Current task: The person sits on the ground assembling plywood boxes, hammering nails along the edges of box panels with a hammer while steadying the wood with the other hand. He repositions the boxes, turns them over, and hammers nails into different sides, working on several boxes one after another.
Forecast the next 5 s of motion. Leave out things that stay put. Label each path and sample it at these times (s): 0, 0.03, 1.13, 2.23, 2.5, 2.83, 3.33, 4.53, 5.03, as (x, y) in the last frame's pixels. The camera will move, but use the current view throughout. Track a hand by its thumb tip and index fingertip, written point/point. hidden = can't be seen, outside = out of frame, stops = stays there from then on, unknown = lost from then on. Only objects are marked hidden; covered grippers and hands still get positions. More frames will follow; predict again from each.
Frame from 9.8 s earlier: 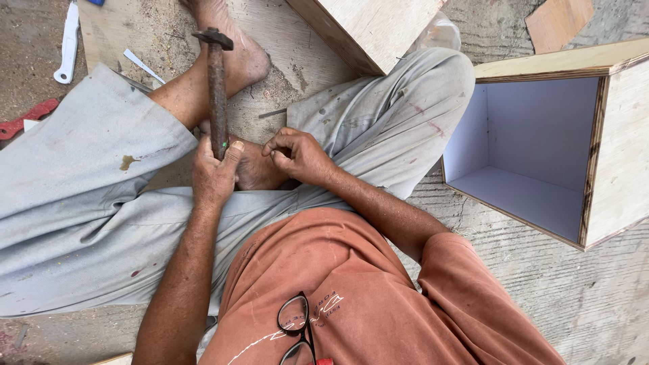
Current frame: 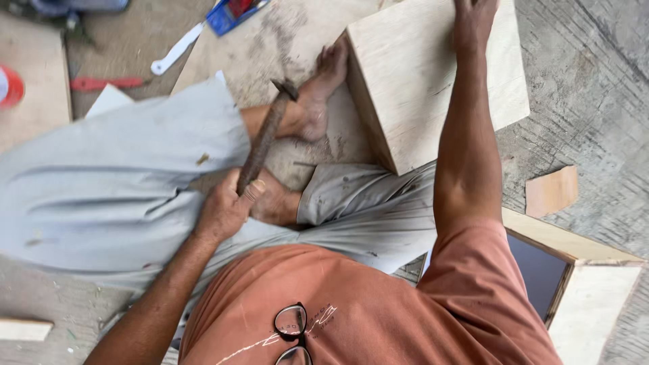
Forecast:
hammer with wooden handle: (264, 137) (265, 144) (273, 164) (274, 181) (272, 182) (271, 182) (274, 181) (277, 182) (302, 186)
left hand: (263, 187)/(251, 188) (263, 195)/(251, 197) (263, 207)/(250, 197) (261, 216)/(249, 201) (258, 217)/(245, 202) (257, 218)/(245, 201) (258, 216)/(245, 202) (266, 216)/(253, 206) (300, 219)/(291, 206)
right hand: outside outside (309, 165)/(307, 157) (335, 164)/(355, 154) (330, 166)/(345, 156) (336, 158)/(351, 150) (345, 156)/(358, 148) (433, 162)/(446, 155) (416, 147)/(447, 136)

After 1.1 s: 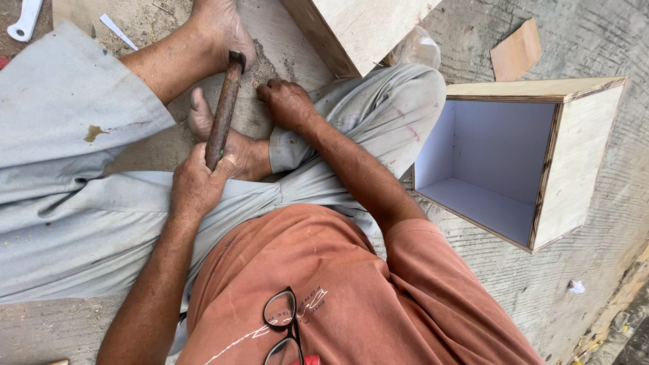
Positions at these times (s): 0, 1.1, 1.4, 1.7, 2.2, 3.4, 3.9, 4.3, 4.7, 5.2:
hammer with wooden handle: (225, 109) (235, 130) (233, 132) (232, 132) (235, 130) (238, 129) (266, 125) (271, 119) (262, 122) (269, 118)
left hand: (233, 158)/(215, 154) (235, 170)/(216, 160) (233, 173)/(213, 162) (232, 173)/(212, 162) (233, 171)/(214, 163) (240, 167)/(223, 163) (277, 159)/(263, 151) (277, 157)/(256, 124) (263, 161)/(249, 132) (272, 159)/(256, 128)
right hand: (265, 102)/(260, 93) (292, 91)/(309, 75) (287, 94)/(299, 80) (290, 84)/(303, 71) (300, 79)/(310, 67) (391, 51)/(403, 39) (369, 45)/(398, 20) (376, 45)/(396, 23) (370, 76)/(377, 57) (387, 56)/(388, 43)

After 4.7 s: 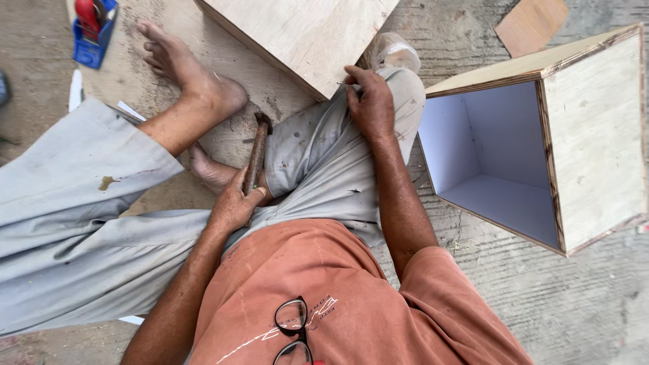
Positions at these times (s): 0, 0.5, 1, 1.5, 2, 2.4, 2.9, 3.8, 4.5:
small metal nail: hidden hidden hidden hidden hidden (415, 21) (344, 26) hidden (252, 9)
left hand: (261, 192)/(249, 167) (271, 188)/(255, 161) (270, 187)/(258, 161) (268, 181)/(258, 161) stops
right hand: (348, 88)/(349, 69) (358, 65)/(355, 52) (390, 55)/(393, 41) (372, 34)/(363, 18) (391, 34)/(395, 35) (419, 27)/(419, 25) (346, 19)/(349, 18) outside (254, 9)/(255, 4)

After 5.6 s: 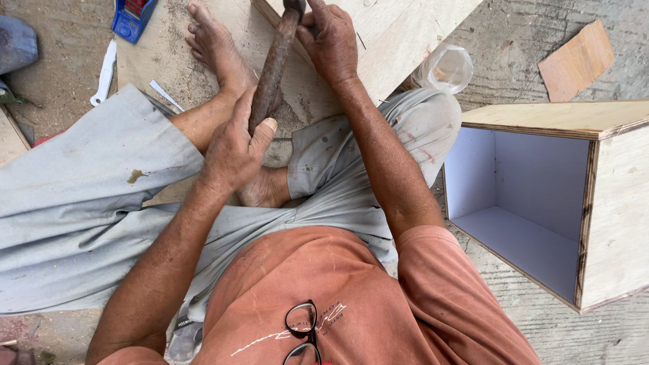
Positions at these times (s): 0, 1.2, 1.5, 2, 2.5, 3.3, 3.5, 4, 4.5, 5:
hammer with wooden handle: (274, 66) (267, 55) (270, 52) (274, 65) (266, 54) (262, 59) (257, 83) (275, 124) stops
left hand: (273, 127)/(252, 87) (263, 109)/(242, 72) (271, 110)/(250, 74) (267, 116)/(249, 83) (261, 125)/(241, 83) (256, 103)/(240, 77) (257, 127)/(249, 119) (279, 156)/(269, 154) (280, 156)/(270, 155) (283, 154)/(273, 150)
right hand: (296, 25)/outside (327, 16)/outside (329, 12)/outside (330, 14)/outside (330, 7)/outside (324, 8)/outside (355, 30)/(357, 21) (412, 63)/(410, 61) (418, 70)/(416, 68) (418, 72)/(417, 71)

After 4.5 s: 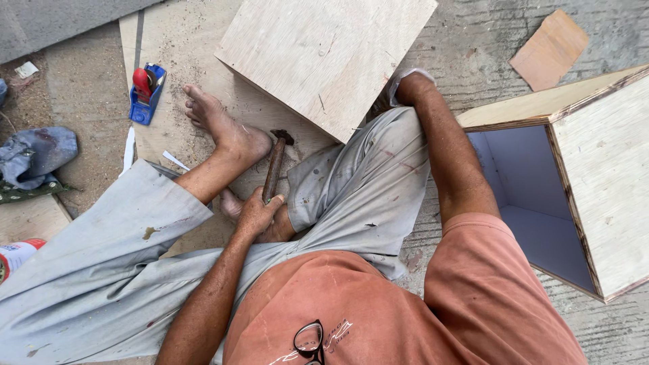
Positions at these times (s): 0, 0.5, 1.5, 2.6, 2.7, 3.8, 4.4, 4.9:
hammer with wooden handle: (274, 169) (274, 168) (276, 167) (276, 169) (275, 168) (276, 168) (268, 170) (288, 150)
small metal nail: hidden hidden hidden (340, 126) (343, 124) (315, 112) (312, 117) (309, 117)
left hand: (281, 196)/(273, 197) (283, 194)/(275, 192) (285, 196)/(276, 191) (286, 197)/(277, 193) (285, 197)/(278, 193) (285, 198)/(276, 193) (273, 209)/(259, 189) (287, 198)/(278, 175)
right hand: (394, 95)/(393, 93) (393, 96)/(394, 95) (402, 84)/(402, 82) (342, 130)/(340, 118) (341, 128)/(342, 116) (314, 114)/(314, 110) (315, 115)/(311, 112) (313, 119)/(309, 94)

